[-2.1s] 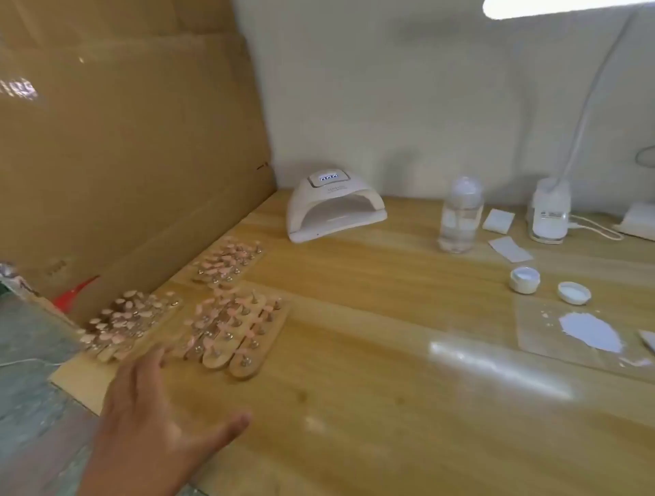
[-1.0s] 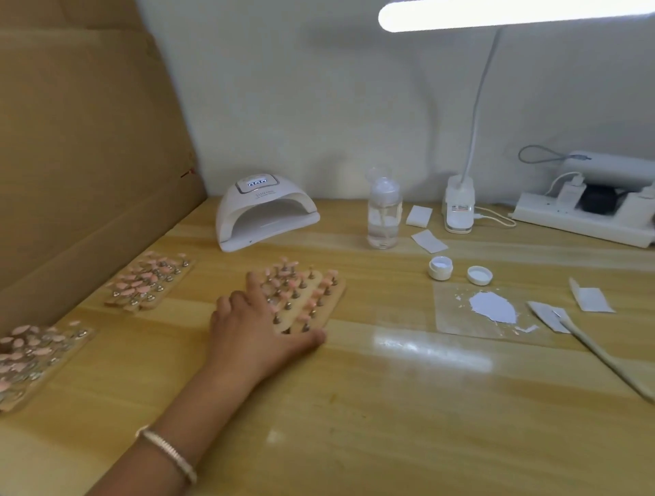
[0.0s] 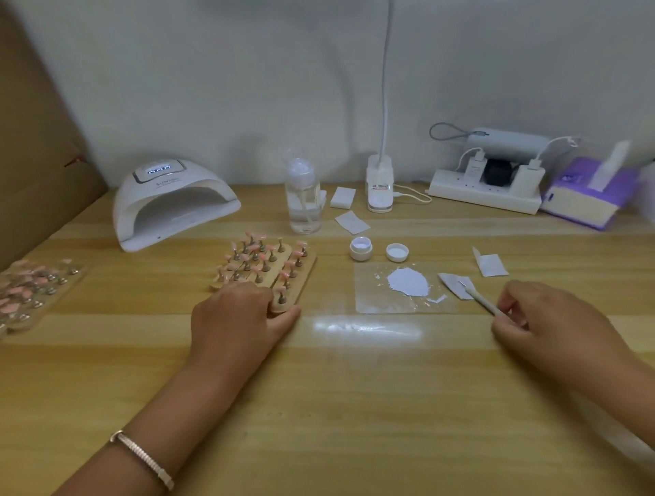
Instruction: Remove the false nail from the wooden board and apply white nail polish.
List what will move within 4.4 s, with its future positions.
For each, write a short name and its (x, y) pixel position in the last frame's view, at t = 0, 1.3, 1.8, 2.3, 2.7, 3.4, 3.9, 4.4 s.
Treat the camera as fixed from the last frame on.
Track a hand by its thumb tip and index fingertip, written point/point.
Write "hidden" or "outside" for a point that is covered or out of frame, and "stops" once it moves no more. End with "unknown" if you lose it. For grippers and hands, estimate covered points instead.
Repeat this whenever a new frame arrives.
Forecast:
wooden nail display board: (293, 278) (412, 327) (405, 329) stops
white dotting pen: (496, 311) (447, 249) (445, 253) (443, 253) (442, 255) (450, 248) (493, 249) (493, 326)
pink false nail on metal stand: hidden (375, 322) (368, 324) (369, 322) (369, 321) (371, 325) (395, 320) (407, 355)
left hand: (300, 299)/(266, 317) (382, 342)/(377, 322) (371, 342)/(370, 318) (377, 329)/(381, 328) (376, 332)/(370, 328) (376, 327)/(374, 326) (403, 326)/(405, 321) (410, 359)/(414, 356)
right hand: (491, 318)/(499, 319) (438, 246)/(435, 250) (437, 253)/(430, 259) (436, 252)/(430, 257) (435, 252)/(428, 259) (442, 245)/(436, 248) (451, 218)/(449, 226) (418, 292)/(436, 330)

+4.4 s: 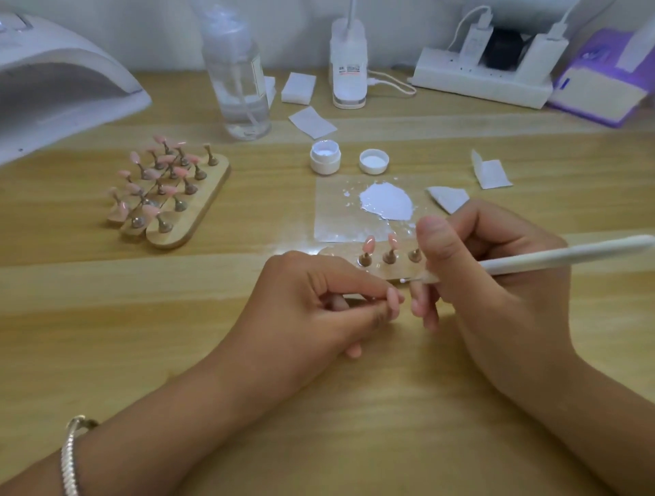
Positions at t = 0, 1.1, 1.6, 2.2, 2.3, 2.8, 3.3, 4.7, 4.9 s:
white dotting pen: (537, 260) (509, 255) (530, 257) (548, 113) (489, 88) (389, 126) (532, 157) (496, 232) (497, 232)
left hand: (397, 306)/(403, 302) (401, 305)/(414, 313) (395, 304)/(399, 305) (392, 303)/(398, 302) (392, 303)/(399, 305) (397, 289)/(400, 298) (394, 297)/(398, 303) (396, 301)/(408, 302) (395, 300)/(407, 301)
right hand: (418, 212)/(444, 269) (405, 227)/(420, 271) (439, 206)/(462, 264) (471, 42)/(431, 137) (406, 52)/(406, 134) (363, 139)/(387, 163) (387, 170)/(420, 223) (403, 218)/(413, 273) (404, 217)/(413, 272)

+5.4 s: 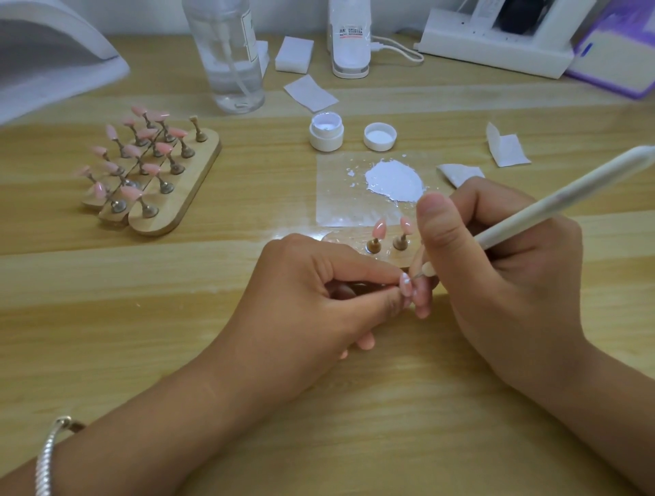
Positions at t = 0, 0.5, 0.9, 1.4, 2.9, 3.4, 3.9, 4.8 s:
white dotting pen: (537, 212) (627, 125) (459, 106) (617, 117) (548, 240) (545, 239) (558, 234) (620, 215)
pink false nail on metal stand: (405, 284) (405, 285) (407, 278) (404, 282) (403, 278) (401, 278) (402, 276) (350, 240)
left hand: (413, 292)/(426, 293) (410, 290)/(413, 285) (414, 281)/(420, 283) (408, 286)/(413, 284) (408, 287)/(417, 281) (408, 287)/(418, 283) (409, 285)/(417, 278) (371, 235)/(374, 210)
right hand: (428, 199)/(438, 260) (517, 85)/(532, 179) (409, 77)/(416, 150) (508, 48)/(473, 169) (426, 203)/(436, 265) (419, 205)/(430, 267) (437, 191)/(457, 254) (513, 156)/(506, 233)

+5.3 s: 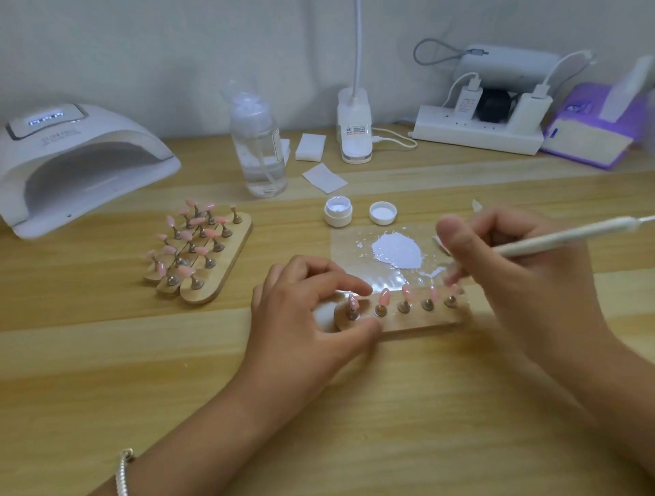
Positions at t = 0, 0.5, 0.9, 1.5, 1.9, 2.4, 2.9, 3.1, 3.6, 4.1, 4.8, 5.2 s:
white dotting pen: (548, 242) (421, 199) (425, 195) (550, 266) (541, 282) (533, 280) (521, 278) (519, 278) (520, 277) (553, 236) (430, 202) (438, 200)
pink false nail on metal stand: (383, 303) (387, 302) (387, 299) (403, 301) (400, 305) (402, 307) (404, 309) (403, 309) (403, 311) (392, 303) (385, 296) (384, 296)
left hand: (386, 323)/(381, 295) (398, 302)/(397, 305) (394, 295)/(387, 300) (412, 304)/(409, 302) (416, 306)/(407, 304) (409, 312)/(408, 299) (409, 310)/(406, 301) (407, 309)/(404, 300) (407, 311)/(403, 303) (404, 305)/(397, 304) (399, 303)/(392, 302) (394, 300)/(391, 298)
right hand: (449, 214)/(453, 263) (385, 187)/(407, 219) (392, 175)/(407, 212) (441, 220)/(450, 277) (419, 232)/(438, 288) (426, 235)/(442, 293) (423, 234)/(440, 291) (420, 233)/(439, 290) (415, 237)/(434, 290) (470, 176)/(477, 226) (389, 212)/(414, 234) (398, 207)/(419, 231)

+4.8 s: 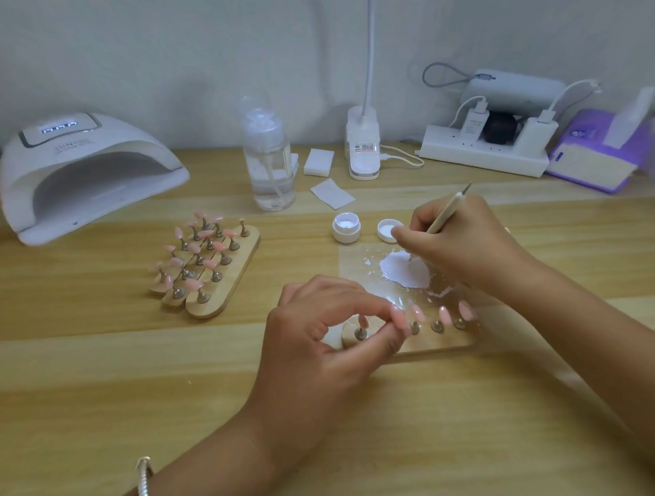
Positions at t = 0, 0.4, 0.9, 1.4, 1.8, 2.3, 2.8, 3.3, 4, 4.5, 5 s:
white dotting pen: (440, 222) (449, 220) (556, 293) (541, 312) (537, 309) (536, 306) (584, 238) (452, 225) (483, 206) (512, 224) (492, 241)
pink false nail on metal stand: (399, 318) (398, 318) (406, 323) (411, 328) (411, 329) (411, 329) (405, 325) (399, 317) (395, 312) (386, 296) (387, 298)
left hand: (412, 326)/(406, 325) (407, 322)/(405, 321) (416, 326)/(418, 322) (422, 332)/(423, 321) (421, 333)/(421, 322) (422, 333)/(421, 322) (419, 330)/(417, 323) (416, 321)/(410, 315) (407, 315)/(399, 314) (399, 302)/(394, 301) (394, 302)/(395, 302)
right hand: (399, 230)/(423, 254) (407, 225)/(428, 250) (447, 250)/(463, 301) (436, 263)/(445, 317) (431, 264)/(439, 318) (428, 265)/(435, 314) (523, 163)/(530, 232) (405, 221)/(425, 253) (421, 179)/(414, 220) (414, 181)/(421, 248) (387, 218)/(423, 273)

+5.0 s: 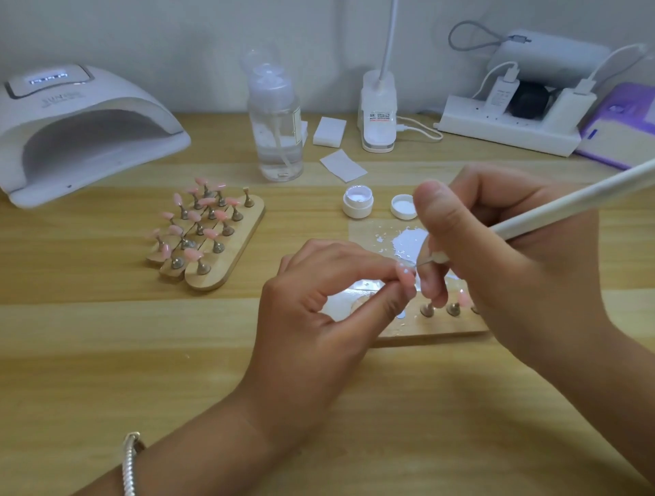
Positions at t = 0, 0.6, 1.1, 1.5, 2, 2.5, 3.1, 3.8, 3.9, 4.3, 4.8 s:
white dotting pen: (542, 212) (535, 221) (535, 218) (537, 216) (604, 168) (611, 228) (528, 263) (575, 216) (561, 208) (547, 209) (600, 237)
pink false nail on metal stand: (405, 276) (403, 275) (403, 275) (404, 276) (400, 276) (400, 278) (402, 279) (404, 280) (403, 279) (404, 280) (422, 301)
small white wipe: (490, 252) (490, 252) (490, 252) (490, 252) (490, 252) (490, 252) (493, 254) (527, 222) (524, 237) (524, 259) hidden
folded white wipe: (527, 214) (527, 214) (527, 214) (527, 214) (527, 214) (527, 214) (527, 214) (527, 214) (527, 211) (537, 218) (579, 216)
left hand: (413, 281)/(415, 280) (411, 279)/(410, 282) (411, 280)/(410, 286) (411, 282)/(410, 286) (418, 284)/(414, 281) (415, 289)/(412, 282) (417, 288)/(414, 282) (420, 287)/(416, 269) (418, 289)/(415, 285) (420, 286)/(414, 272) (439, 305)/(438, 285)
right hand: (415, 183)/(453, 248) (411, 191)/(440, 257) (411, 194)/(440, 259) (410, 195)/(440, 261) (515, 102)/(531, 184) (548, 202)/(527, 208) (494, 263)/(478, 253) (537, 226)/(525, 215) (529, 223)/(508, 205) (517, 215)/(518, 215) (499, 204)/(498, 209)

